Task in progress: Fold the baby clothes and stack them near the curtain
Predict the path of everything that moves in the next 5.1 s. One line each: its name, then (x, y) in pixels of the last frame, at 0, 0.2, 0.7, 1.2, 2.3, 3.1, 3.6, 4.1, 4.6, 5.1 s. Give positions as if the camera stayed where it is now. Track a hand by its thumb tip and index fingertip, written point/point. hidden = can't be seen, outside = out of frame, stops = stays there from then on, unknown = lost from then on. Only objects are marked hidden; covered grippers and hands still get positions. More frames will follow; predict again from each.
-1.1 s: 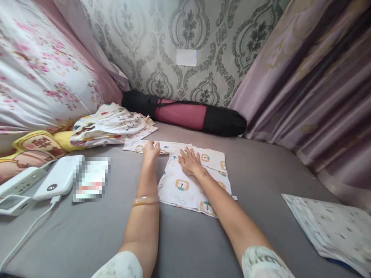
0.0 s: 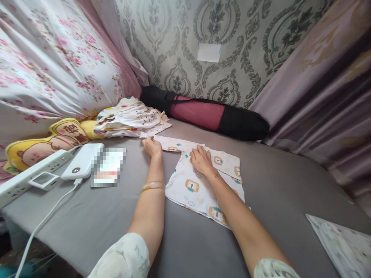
left hand: (153, 141)/(154, 137) (156, 137)/(155, 131) (167, 120)/(165, 111) (206, 129)/(205, 117) (189, 145)/(192, 142) (193, 153)/(193, 147) (203, 151)/(205, 145) (204, 153)/(201, 147) (203, 153)/(196, 144) (198, 151)/(196, 145)
right hand: (192, 153)/(191, 151) (189, 150)/(187, 150) (180, 154)/(185, 145) (184, 154)/(188, 143) (223, 156)/(223, 153) (232, 164)/(230, 161) (223, 157)/(221, 150) (207, 160)/(206, 152) (216, 160)/(223, 155) (224, 163)/(230, 157)

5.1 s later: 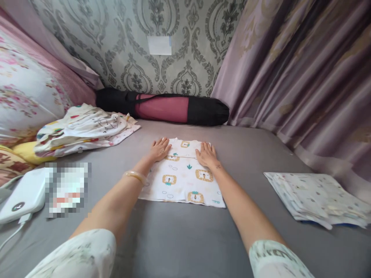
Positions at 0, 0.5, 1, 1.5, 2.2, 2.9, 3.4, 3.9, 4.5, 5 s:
white lion-print baby shirt: (183, 170) (183, 170) (183, 170) (183, 170) (184, 172) (184, 171) (184, 171) (184, 173) (185, 162) (186, 159)
left hand: (171, 145)/(169, 140) (170, 146)/(169, 140) (172, 152)/(169, 144) (172, 155)/(169, 144) (180, 202)/(178, 202) (155, 195)/(165, 192) (135, 193)/(155, 187) (141, 191)/(151, 187) (156, 152)/(155, 157) (159, 146)/(160, 146)
right hand: (197, 150)/(202, 143) (200, 151)/(202, 144) (198, 154)/(200, 147) (200, 156)/(200, 147) (188, 206)/(186, 202) (217, 196)/(203, 192) (234, 201)/(209, 190) (231, 199)/(212, 195) (214, 154)/(213, 157) (213, 150)/(213, 152)

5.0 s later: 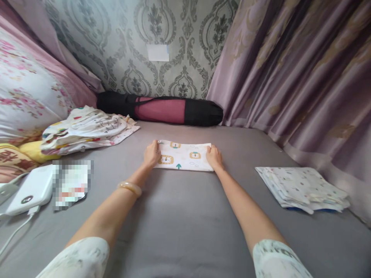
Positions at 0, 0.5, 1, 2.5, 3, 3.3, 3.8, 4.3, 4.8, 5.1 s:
left hand: (158, 145)/(159, 145) (158, 146)/(156, 147) (161, 144)/(159, 143) (171, 151)/(165, 145) unknown
right hand: (209, 147)/(209, 150) (208, 148)/(210, 150) (208, 147)/(209, 148) (193, 153)/(200, 147) (199, 153)/(205, 148) (197, 150)/(201, 144) (195, 153)/(200, 147) (188, 154)/(191, 147) (187, 153)/(190, 146) (186, 154)/(187, 147)

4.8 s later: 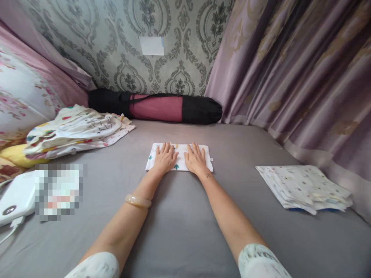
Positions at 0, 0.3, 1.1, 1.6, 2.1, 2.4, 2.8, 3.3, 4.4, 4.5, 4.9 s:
left hand: (177, 153)/(174, 146) (180, 156)/(179, 148) (155, 144)/(158, 139) (143, 144)/(146, 141) (143, 145)/(144, 143) (143, 145)/(145, 143) (142, 145)/(143, 143) (140, 145)/(141, 143) (161, 144)/(160, 145) stops
right hand: (186, 153)/(188, 145) (184, 155)/(185, 147) (170, 154)/(174, 146) (166, 153)/(169, 144) (162, 152)/(165, 146) (155, 152)/(157, 144) (152, 153)/(155, 145) (147, 154)/(149, 148) (172, 154)/(175, 146) unknown

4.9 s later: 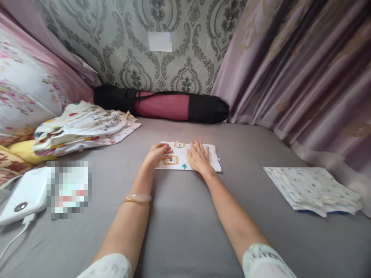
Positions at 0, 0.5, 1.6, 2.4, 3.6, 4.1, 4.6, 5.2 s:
white lion-print baby shirt: (187, 157) (187, 157) (187, 157) (187, 156) (192, 154) (194, 141) (192, 155) (190, 156)
left hand: (170, 145)/(169, 146) (169, 146)/(169, 146) (167, 145)/(168, 145) (171, 146)/(172, 144) (173, 140)/(170, 141) (168, 137)/(172, 136) (163, 158)/(169, 160) (187, 157)/(186, 152)
right hand: (188, 151)/(190, 143) (190, 152)/(193, 145) (203, 149)/(210, 145) (205, 148)/(202, 145) (212, 145)/(209, 143) (219, 143)/(211, 139) (216, 162)/(209, 159) (193, 151)/(192, 145)

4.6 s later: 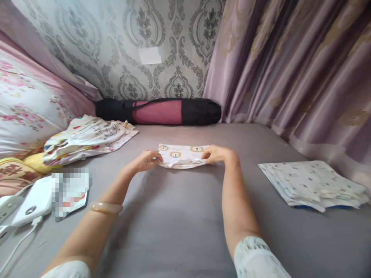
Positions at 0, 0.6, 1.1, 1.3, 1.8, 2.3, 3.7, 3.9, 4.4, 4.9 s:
left hand: (155, 161)/(162, 162) (179, 159)/(179, 154) (177, 159)/(179, 154) (179, 154)/(180, 150) (175, 151)/(171, 146) (168, 152)/(167, 147) (153, 151)/(154, 149) (153, 150)/(154, 148) (153, 150)/(153, 148) (150, 149)/(150, 148)
right hand: (207, 161)/(201, 159) (185, 152)/(185, 147) (182, 156)/(182, 149) (184, 154)/(183, 148) (196, 150)/(198, 146) (196, 150)/(199, 146) (185, 154)/(188, 148) (177, 153)/(180, 146) (171, 153)/(176, 147) (160, 154)/(165, 148)

